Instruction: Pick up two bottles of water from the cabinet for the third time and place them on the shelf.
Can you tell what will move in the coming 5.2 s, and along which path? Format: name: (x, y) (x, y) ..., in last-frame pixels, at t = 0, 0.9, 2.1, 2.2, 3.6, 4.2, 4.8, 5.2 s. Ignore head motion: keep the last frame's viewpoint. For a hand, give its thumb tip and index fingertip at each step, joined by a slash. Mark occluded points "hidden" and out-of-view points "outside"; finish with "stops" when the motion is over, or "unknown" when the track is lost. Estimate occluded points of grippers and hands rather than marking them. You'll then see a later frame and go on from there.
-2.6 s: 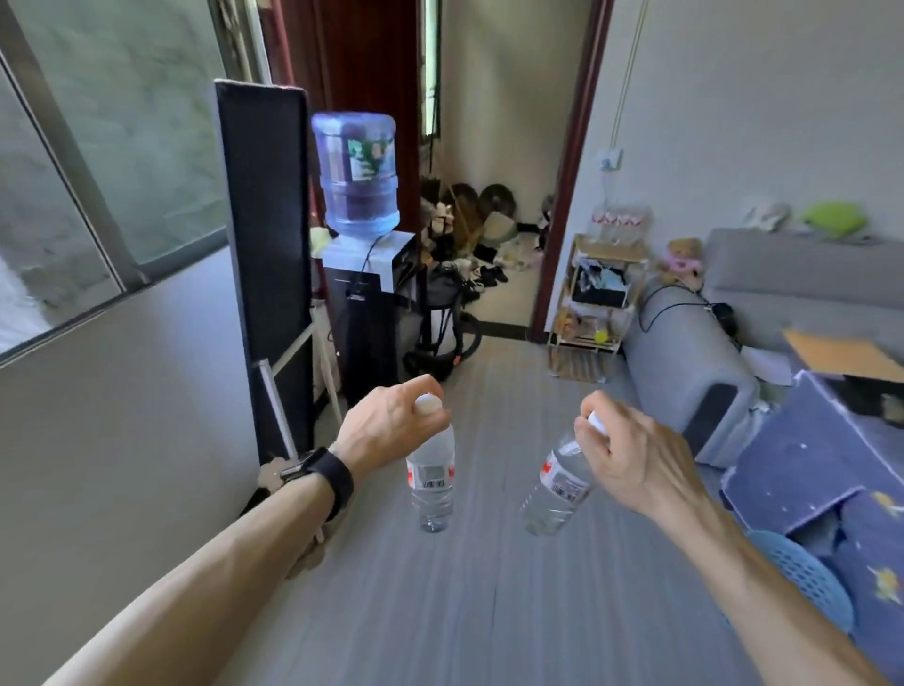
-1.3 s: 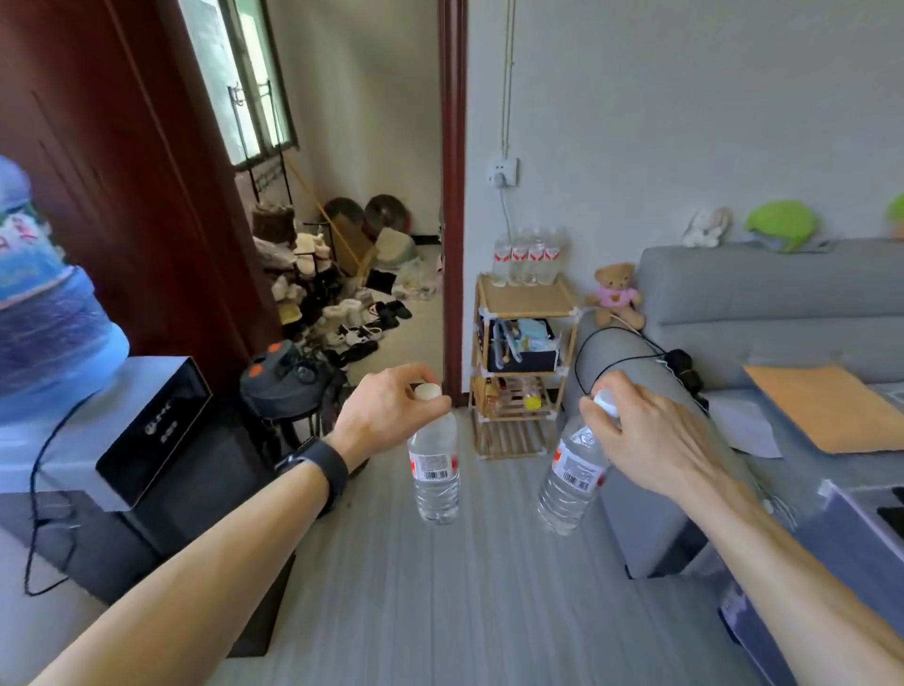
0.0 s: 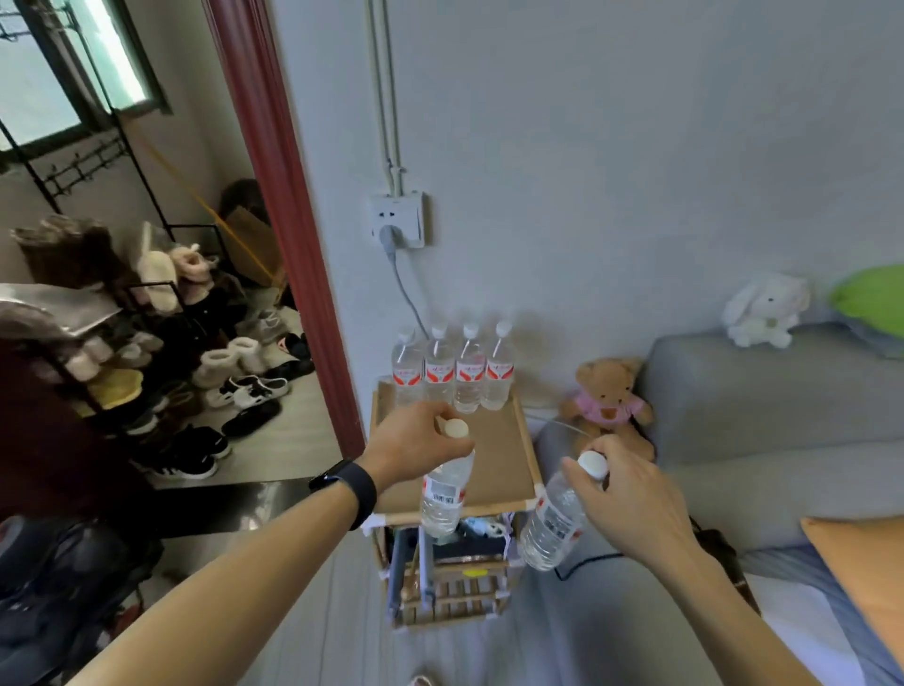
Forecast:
white-capped water bottle: (445, 484) (480, 404) (477, 386) (478, 385) (476, 386) (475, 389) (475, 389) hidden
white-capped water bottle: (558, 518) (509, 415) (506, 394) (505, 395) (507, 393) (505, 396) (505, 396) hidden
left hand: (474, 440)/(460, 428) (492, 381)/(492, 371) (486, 364)/(477, 353) (486, 364)/(476, 352) (483, 383)/(467, 353) (436, 464)/(428, 448) (258, 678)/(221, 661) unknown
right hand: (568, 460)/(590, 468) (504, 363)/(520, 370) (508, 356)/(515, 355) (506, 357)/(514, 355) (508, 377)/(515, 350) (523, 452)/(518, 438) (340, 551)/(318, 555) unknown

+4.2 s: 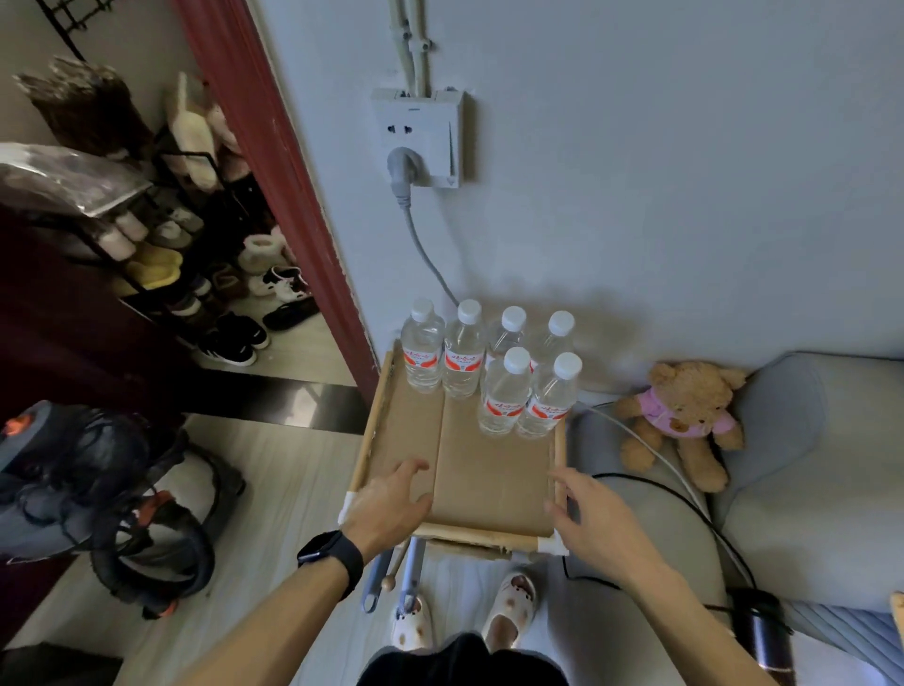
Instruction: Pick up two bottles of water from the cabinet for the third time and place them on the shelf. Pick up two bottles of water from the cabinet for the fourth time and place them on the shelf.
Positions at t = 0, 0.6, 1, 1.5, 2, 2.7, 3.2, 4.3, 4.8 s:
left hand: (431, 489)/(428, 459) outside unknown
right hand: (546, 507)/(545, 477) (251, 653)/(235, 635) unknown

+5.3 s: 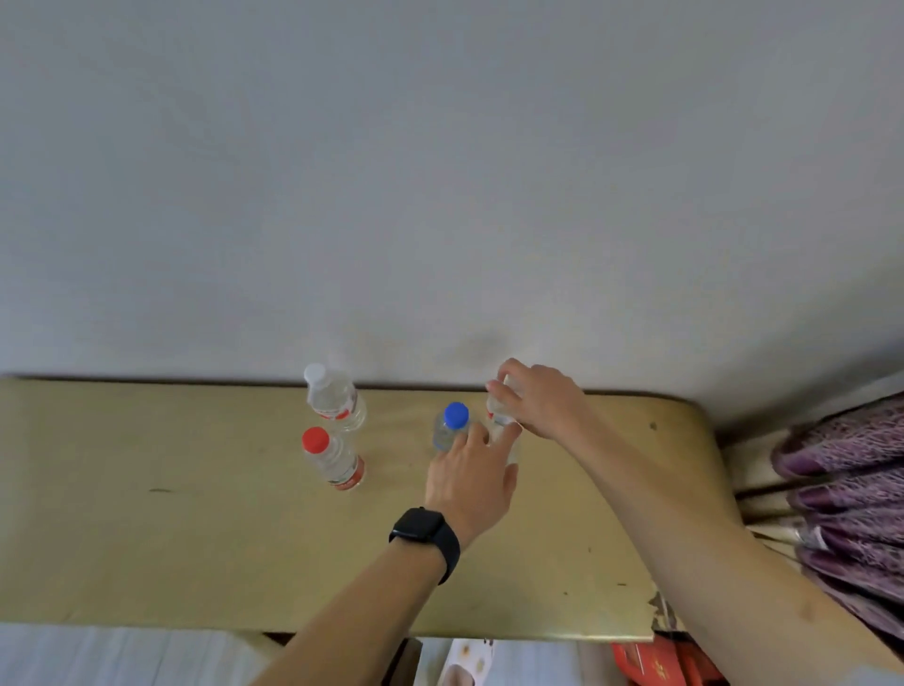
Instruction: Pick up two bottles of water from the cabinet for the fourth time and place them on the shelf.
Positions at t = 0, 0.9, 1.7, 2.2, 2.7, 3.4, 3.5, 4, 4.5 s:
white-capped water bottle: (506, 447) (439, 547) (443, 550) outside hidden hidden hidden hidden hidden
white-capped water bottle: (501, 406) (521, 589) (518, 647) outside hidden hidden hidden hidden hidden
left hand: (514, 461)/(516, 423) (454, 557)/(433, 525) (448, 577)/(446, 539) outside unknown
right hand: (491, 381)/(506, 383) (518, 575)/(546, 560) (533, 678)/outside outside unknown

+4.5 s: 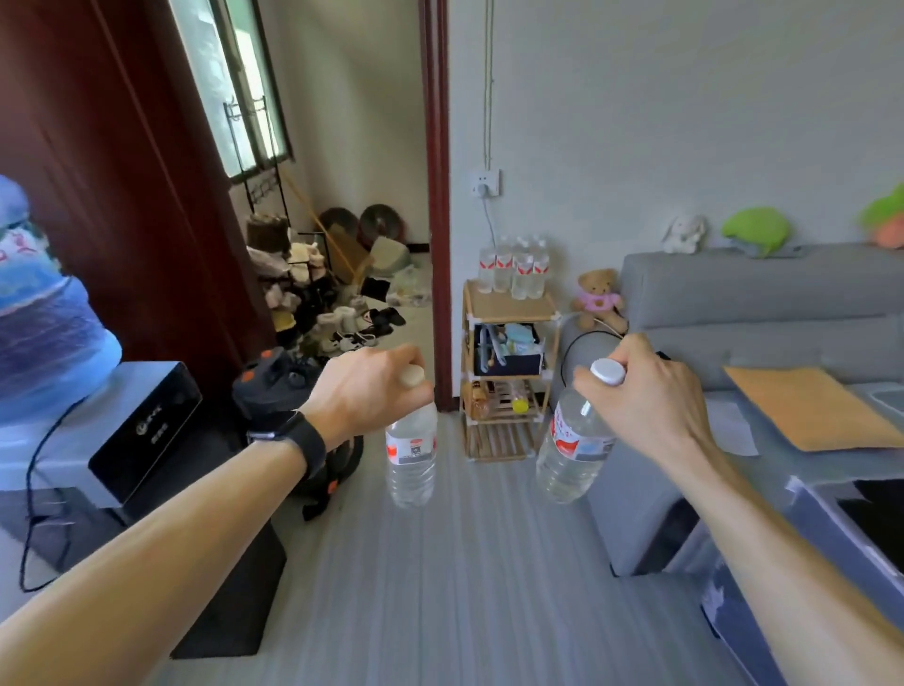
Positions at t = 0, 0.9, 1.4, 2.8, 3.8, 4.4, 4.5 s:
white-capped water bottle: (411, 443) (471, 261) (484, 243) (490, 236) stops
white-capped water bottle: (576, 437) (526, 279) (525, 253) (502, 241) stops
left hand: (433, 381)/(413, 376) (473, 255)/(464, 258) (489, 245)/(483, 247) stops
right hand: (583, 369)/(618, 375) (526, 260)/(542, 258) (526, 246)/(536, 245) (500, 240)/(501, 243) stops

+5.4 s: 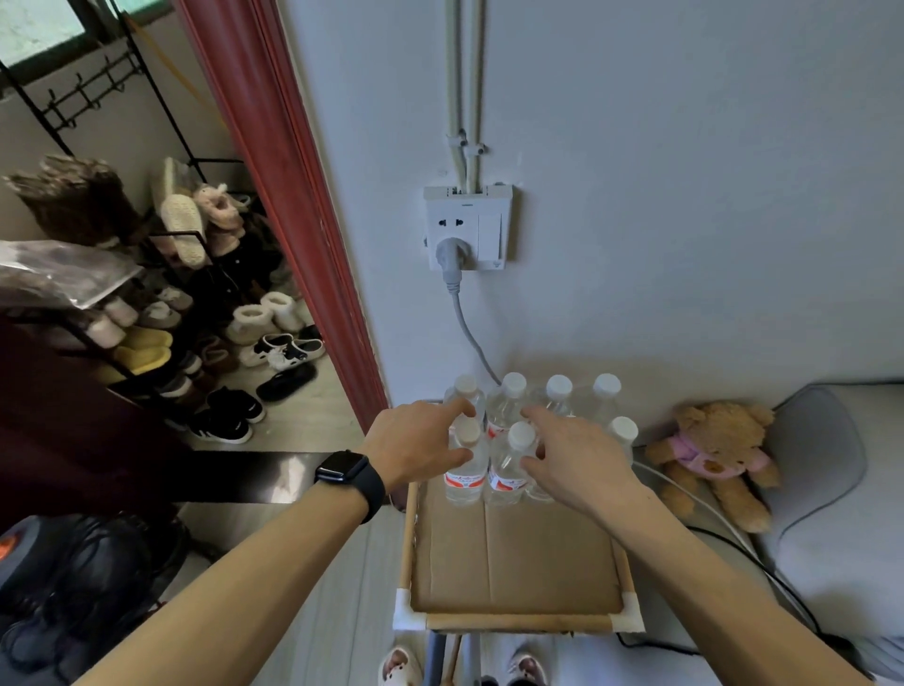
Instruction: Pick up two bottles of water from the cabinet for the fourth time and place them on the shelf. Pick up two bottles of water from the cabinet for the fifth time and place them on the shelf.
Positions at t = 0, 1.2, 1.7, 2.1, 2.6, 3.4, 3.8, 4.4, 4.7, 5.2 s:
white-capped water bottle: (466, 464) (475, 536) hidden hidden hidden hidden hidden hidden hidden hidden
white-capped water bottle: (510, 465) (532, 542) hidden hidden hidden hidden hidden hidden hidden hidden
left hand: (475, 443)/(472, 405) outside unknown
right hand: (526, 448)/(521, 404) (357, 662)/(330, 642) unknown

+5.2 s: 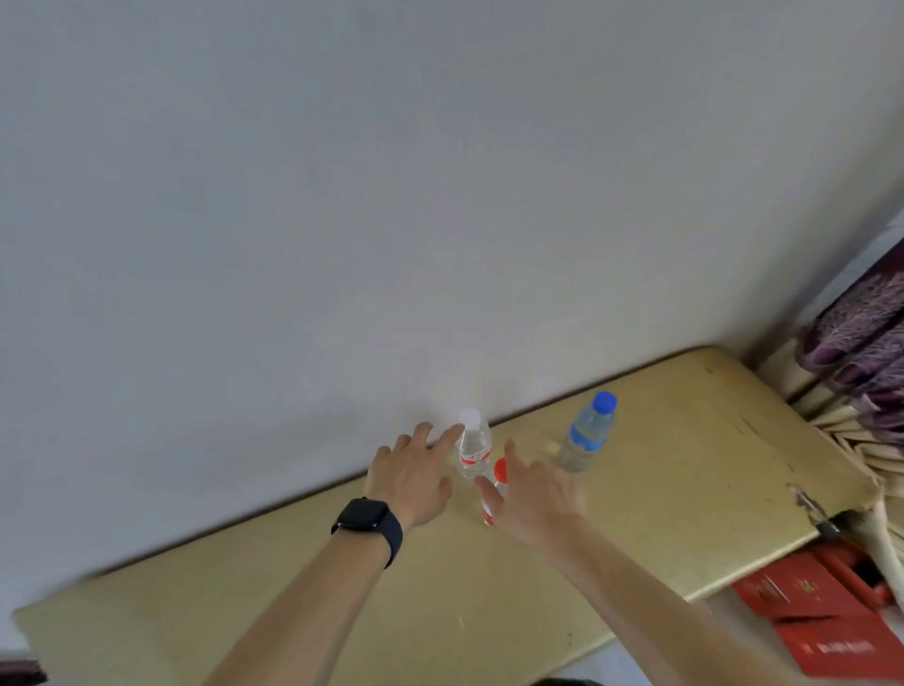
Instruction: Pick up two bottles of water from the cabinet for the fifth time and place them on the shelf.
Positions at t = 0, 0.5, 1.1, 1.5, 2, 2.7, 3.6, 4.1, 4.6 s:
white-capped water bottle: (473, 444) (476, 446) (566, 651) outside hidden hidden hidden hidden hidden
red-capped water bottle: (496, 492) (496, 495) outside outside hidden hidden hidden hidden hidden
left hand: (445, 470)/(459, 416) (469, 433)/(479, 418) (622, 661)/(598, 618) unknown
right hand: (481, 471)/(507, 438) (497, 465)/(513, 463) outside unknown

